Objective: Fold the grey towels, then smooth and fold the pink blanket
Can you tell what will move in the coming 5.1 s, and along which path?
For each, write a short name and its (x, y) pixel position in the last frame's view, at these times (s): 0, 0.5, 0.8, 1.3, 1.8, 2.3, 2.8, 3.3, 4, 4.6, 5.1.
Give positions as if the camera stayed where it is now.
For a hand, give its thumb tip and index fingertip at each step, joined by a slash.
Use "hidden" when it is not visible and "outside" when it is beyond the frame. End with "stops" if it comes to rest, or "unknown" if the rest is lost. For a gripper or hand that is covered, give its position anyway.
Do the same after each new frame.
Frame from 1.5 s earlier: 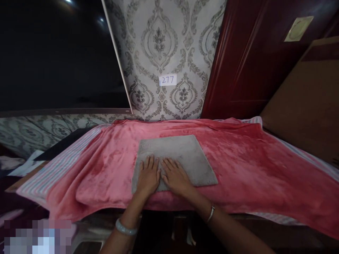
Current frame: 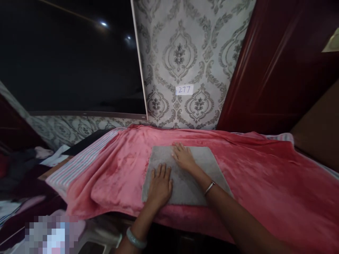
left hand: (169, 179)/(170, 168) (170, 183)/(172, 172) (177, 207)/(176, 186) (160, 194)/(160, 179) (160, 192)/(157, 177) (153, 164)/(148, 158) (150, 168)/(151, 159) (151, 178)/(149, 158) (151, 165)/(152, 164) (158, 145)/(156, 152) (155, 154)/(155, 152)
right hand: (173, 155)/(171, 146) (157, 159)/(156, 151) (158, 158)/(156, 151) (166, 177)/(167, 165) (219, 189)/(220, 178) (216, 179)/(218, 165) (220, 165)/(217, 158) (218, 175)/(216, 156) (218, 163)/(213, 160) (220, 151)/(217, 156) (215, 162)/(214, 156)

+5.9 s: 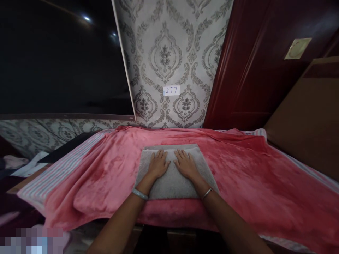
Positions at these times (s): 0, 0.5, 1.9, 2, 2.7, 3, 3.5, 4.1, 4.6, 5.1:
left hand: (168, 161)/(167, 152) (158, 161)/(156, 152) (161, 154)/(159, 151) (162, 154)/(160, 151) (163, 156)/(161, 149) (149, 152)/(149, 147) (162, 164)/(161, 154) (168, 165)/(163, 154) (163, 172)/(162, 162) (160, 173)/(159, 162)
right hand: (175, 161)/(174, 152) (165, 163)/(163, 154) (197, 149)/(196, 151) (197, 150)/(198, 152) (178, 158)/(179, 150) (178, 157)/(179, 150) (178, 157)/(180, 150) (178, 157)/(179, 150) (178, 157)/(180, 149) (172, 168)/(172, 158)

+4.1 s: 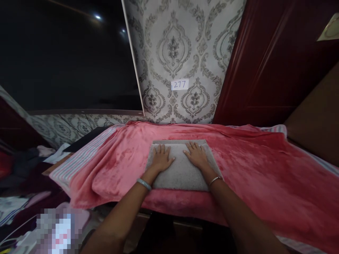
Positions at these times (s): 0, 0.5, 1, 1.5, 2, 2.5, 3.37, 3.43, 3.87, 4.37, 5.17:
grey towel: (181, 164) (181, 164) (181, 164) (181, 164) (181, 164) (180, 164) (181, 164) (180, 163) (185, 151) (182, 166) (181, 169)
left hand: (175, 158)/(170, 148) (169, 164)/(169, 155) (167, 165)/(166, 155) (167, 164)/(167, 155) (172, 176)/(173, 165) (159, 186)/(165, 170) (148, 166)/(155, 160) (149, 163)/(155, 160) (148, 130)/(149, 134) unknown
right hand: (185, 151)/(187, 144) (185, 151)/(187, 144) (179, 161)/(179, 151) (206, 165)/(208, 155) (192, 181)/(193, 166) (219, 190)/(212, 168) (213, 171)/(206, 163) (212, 170)/(205, 163) (229, 131)/(221, 133) (205, 154)/(204, 152) (209, 164)/(207, 158)

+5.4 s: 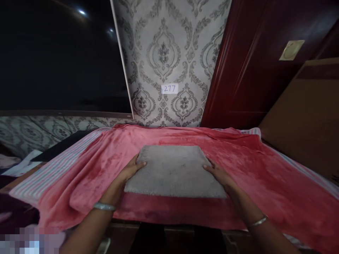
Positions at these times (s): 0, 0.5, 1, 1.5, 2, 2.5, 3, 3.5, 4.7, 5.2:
left hand: (148, 165)/(146, 156) (158, 149)/(158, 140) (168, 155)/(166, 148) (160, 159)/(156, 151) (158, 166)/(157, 156) (159, 167)/(157, 157) (159, 166)/(158, 157) (159, 166)/(158, 157) (158, 185)/(162, 174) (156, 186)/(157, 173)
right hand: (201, 167)/(199, 159) (182, 152)/(181, 143) (177, 155)/(177, 148) (187, 155)/(189, 148) (174, 168)/(173, 158) (175, 158)/(174, 149) (188, 155)/(190, 148) (164, 182)/(164, 169) (173, 179)/(170, 167) (190, 184)/(191, 171)

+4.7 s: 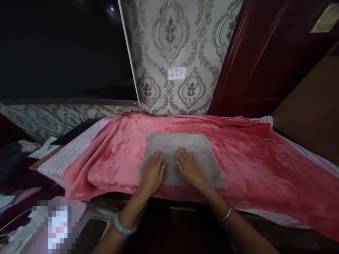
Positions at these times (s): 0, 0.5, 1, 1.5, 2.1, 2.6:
left hand: (164, 167)/(167, 158) (162, 168)/(162, 157) (164, 143)/(165, 136) (168, 142)/(167, 136) (160, 140)/(155, 133) (155, 147)/(153, 146)
right hand: (178, 162)/(176, 152) (194, 168)/(195, 156) (179, 145)/(178, 136) (190, 140)/(192, 135) (208, 152)/(203, 151) (205, 155)/(202, 154)

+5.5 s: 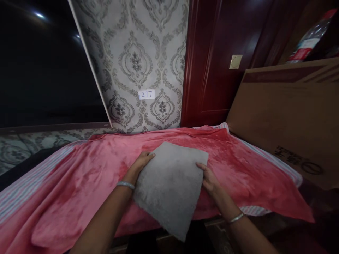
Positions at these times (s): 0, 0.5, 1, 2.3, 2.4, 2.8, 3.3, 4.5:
grey towel: (171, 184) (160, 173) stops
left hand: (157, 156)/(154, 156) (139, 159)/(136, 160) (130, 184)/(130, 181) (162, 201)/(164, 187) (163, 201)/(164, 187) (159, 199)/(163, 185) (147, 199)/(150, 182) (152, 199)/(151, 182)
right hand: (194, 164)/(190, 164) (179, 152)/(180, 147) (181, 170)/(178, 166) (158, 147)/(158, 143) (159, 146)/(159, 142) (156, 148)/(156, 142) (142, 160)/(138, 154) (137, 167)/(133, 163)

